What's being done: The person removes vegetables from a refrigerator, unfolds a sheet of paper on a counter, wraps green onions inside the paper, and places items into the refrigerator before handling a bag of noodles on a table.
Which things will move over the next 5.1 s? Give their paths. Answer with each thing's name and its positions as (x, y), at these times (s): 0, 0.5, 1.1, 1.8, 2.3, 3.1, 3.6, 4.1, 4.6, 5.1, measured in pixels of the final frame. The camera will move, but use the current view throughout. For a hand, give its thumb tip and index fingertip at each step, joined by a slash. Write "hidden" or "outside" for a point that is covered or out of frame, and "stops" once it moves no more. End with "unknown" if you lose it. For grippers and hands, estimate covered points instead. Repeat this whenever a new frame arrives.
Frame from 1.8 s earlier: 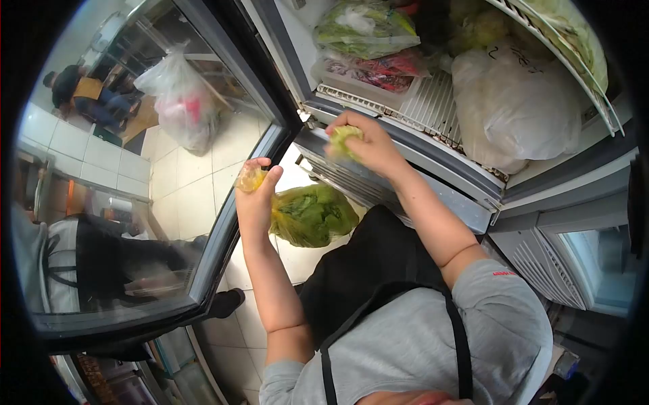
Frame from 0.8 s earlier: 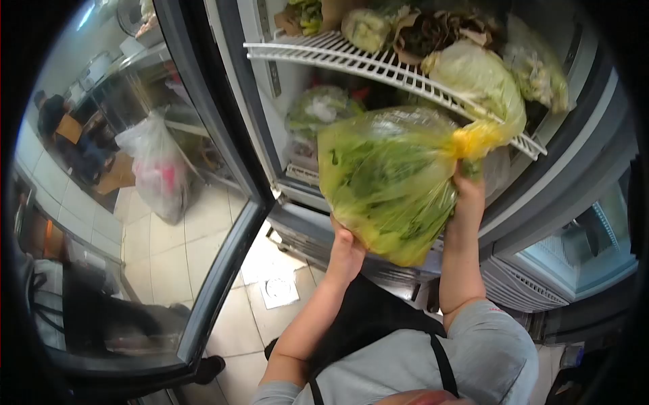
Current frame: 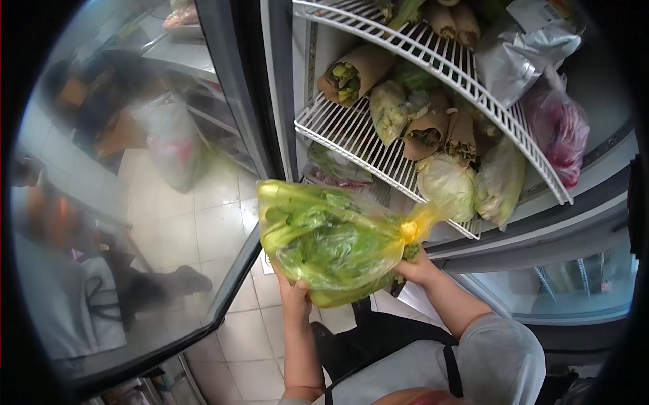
yellow plastic bag of leafy greens: (330, 241) (436, 202) (463, 178) (404, 114) (390, 109) stops
small clear bag of pale cabbage: (388, 111) (388, 111) (354, 126) (350, 144) (425, 246) (304, 360) (273, 387) (266, 373) (273, 367) (308, 321)
pale green leaf scraps: (411, 251) (493, 265) (484, 249) hidden hidden hidden hidden outside outside (288, 390)
left hand: (303, 282)/(283, 246) (350, 107)/(350, 118) (355, 120)/(340, 102) (358, 142)/(336, 129) (443, 271)/(421, 242) (283, 399)/(281, 361) outside/(251, 380) (224, 386)/(257, 358) (228, 383)/(261, 350) (277, 367)/(285, 332)
right hand: (385, 267)/(379, 236) (503, 229)/(483, 214) (524, 185)/(509, 167) (467, 107)/(455, 102) (447, 264)/(436, 239) outside/(308, 380) (421, 135)/(426, 135) (443, 100)/(450, 100) (446, 138)/(447, 130) (317, 363)/(305, 314)

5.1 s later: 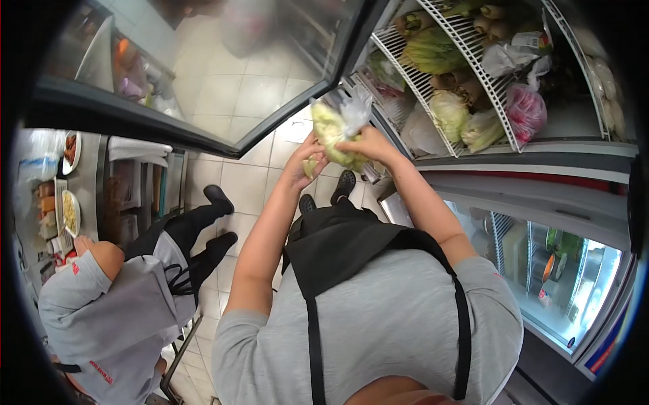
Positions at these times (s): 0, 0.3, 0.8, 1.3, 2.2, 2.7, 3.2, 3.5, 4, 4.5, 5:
yellow plastic bag of leafy greens: (431, 51) (431, 51) (431, 51) (431, 51) (411, 33) (421, 52) (428, 54) stops
small clear bag of pale cabbage: (338, 135) (345, 145) (298, 170) (271, 167) (274, 167) (276, 163) (257, 176) (243, 186) (270, 149) (308, 146) hidden
pale green leaf scraps: (308, 168) (279, 175) (292, 174) (309, 173) (312, 175) (317, 168) (297, 175) (278, 178) (278, 182) (278, 185) (229, 222)
left hand: (317, 139)/(326, 128) (276, 154)/(288, 155) (300, 169)/(320, 151) (275, 172)/(287, 156) (272, 164)/(294, 155) (284, 159)/(299, 149) (261, 172)/(277, 159) (237, 185)/(256, 174) (243, 168)/(264, 149) (262, 180)/(269, 175) (216, 222)/(216, 214)
right hand: (342, 143)/(344, 120) (348, 149)/(345, 128) (307, 181)/(302, 151) (462, 48)/(469, 54) (397, 45)/(405, 39) (457, 46)/(463, 45) (470, 54)/(477, 52) (428, 64)/(426, 46) (277, 168)/(274, 136) (324, 139)/(305, 140) (394, 115)/(402, 114)

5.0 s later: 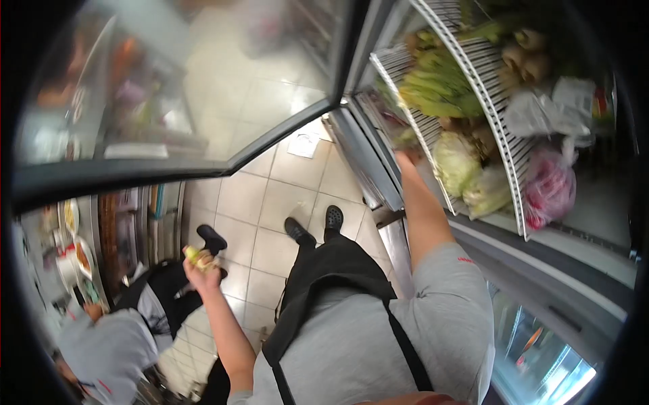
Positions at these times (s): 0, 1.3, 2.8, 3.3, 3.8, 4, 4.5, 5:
pale green leaf scraps: (198, 258) (163, 213) outside outside hidden hidden hidden hidden
glass refrigerator door: (198, 81) (449, 67) (480, 158) stops
left hand: (188, 255)/(188, 247) (150, 193)/(154, 202) outside outside (175, 50)/(170, 55) (167, 121)/(166, 129) (152, 204)/(159, 205) (201, 209)/(206, 208)
right hand: (397, 148)/(408, 146) (292, 228)/(297, 223) (300, 84)/(300, 87) (264, 9)/(265, 12) (213, 16)/(212, 15) (209, 37)/(207, 37) (156, 179)/(154, 181) (124, 219)/(123, 215)

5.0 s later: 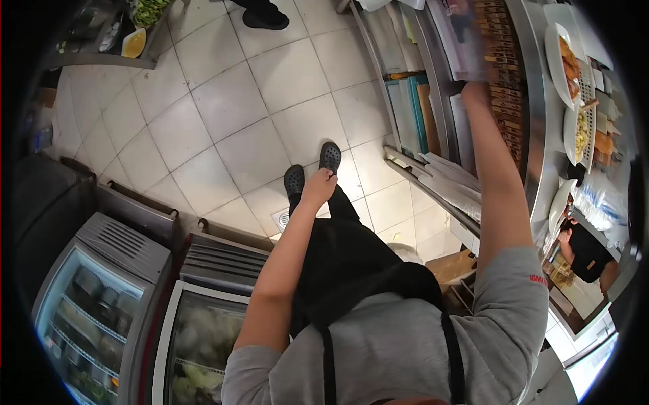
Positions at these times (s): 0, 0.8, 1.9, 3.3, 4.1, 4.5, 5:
brown paper bag: hidden hidden (468, 88) (301, 85) (383, 157) (376, 245) (413, 285)
left hand: (336, 177)/(330, 174) (404, 158)/(400, 154) (410, 152)/(406, 149) (278, 106)/(277, 91) (410, 171)/(396, 174) (396, 239)/(381, 227) (424, 281)/(414, 269)
right hand: (471, 85)/(473, 88) (472, 84)/(476, 85) (481, 91)/(482, 89) (464, 90)/(459, 84) (446, 164)/(451, 151) (427, 239)/(423, 234) (473, 217)/(473, 214)

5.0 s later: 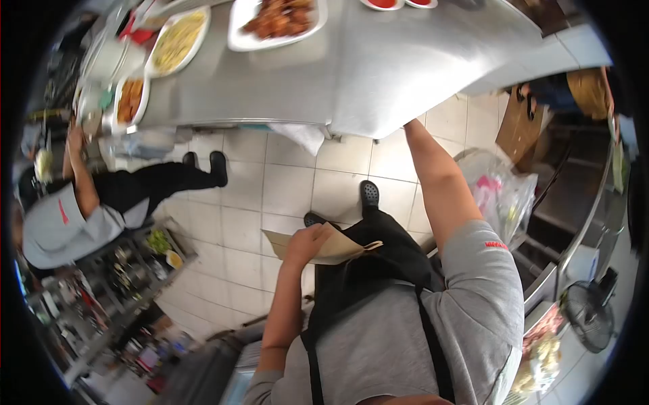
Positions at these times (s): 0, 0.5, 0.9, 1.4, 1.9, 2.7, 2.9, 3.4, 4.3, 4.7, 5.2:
brown paper bag: (330, 244) (363, 214) (404, 204) (472, 278) (386, 353) outside outside outside outside outside outside
left hand: (329, 233)/(321, 230) (373, 211)/(359, 212) (406, 191)/(393, 190) (409, 244)/(415, 233) (378, 318)/(387, 311) outside outside outside outside outside outside
right hand: (389, 95)/(390, 91) (368, 99)/(366, 98) (411, 151)/(399, 144) (487, 319)/(490, 314) (394, 382)/(399, 386) outside outside outside outside outside outside

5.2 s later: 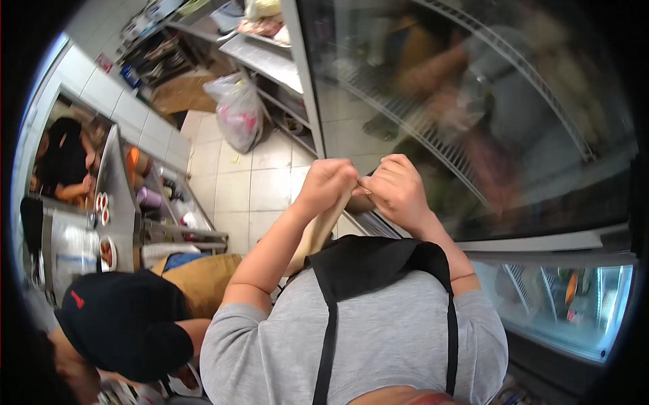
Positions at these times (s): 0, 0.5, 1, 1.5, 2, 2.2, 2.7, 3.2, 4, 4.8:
brown paper bag: (330, 223) (291, 211) (214, 156) (177, 143) (173, 96) (169, 82) (171, 73) (157, 79) (175, 63) (156, 71)
strip of brown paper: hidden hidden hidden hidden hidden hidden hidden hidden (199, 19) (234, 76)
left hand: (363, 180)/(352, 187) (299, 171)/(292, 170) (197, 151)/(197, 153) (153, 136)/(160, 141) (160, 93)/(163, 93) (159, 79)/(164, 80) (169, 72)/(169, 73) (162, 67)/(167, 64) (171, 56)/(174, 57) (154, 66)/(153, 69)
right hand: (364, 192)/(369, 186) (295, 165)/(293, 160) (197, 147)/(193, 134) (151, 136)/(150, 135) (158, 85)/(156, 85) (158, 71)/(157, 71) (161, 67)/(161, 65) (165, 67)/(169, 63) (188, 35)/(190, 34) (227, 76)/(232, 74)

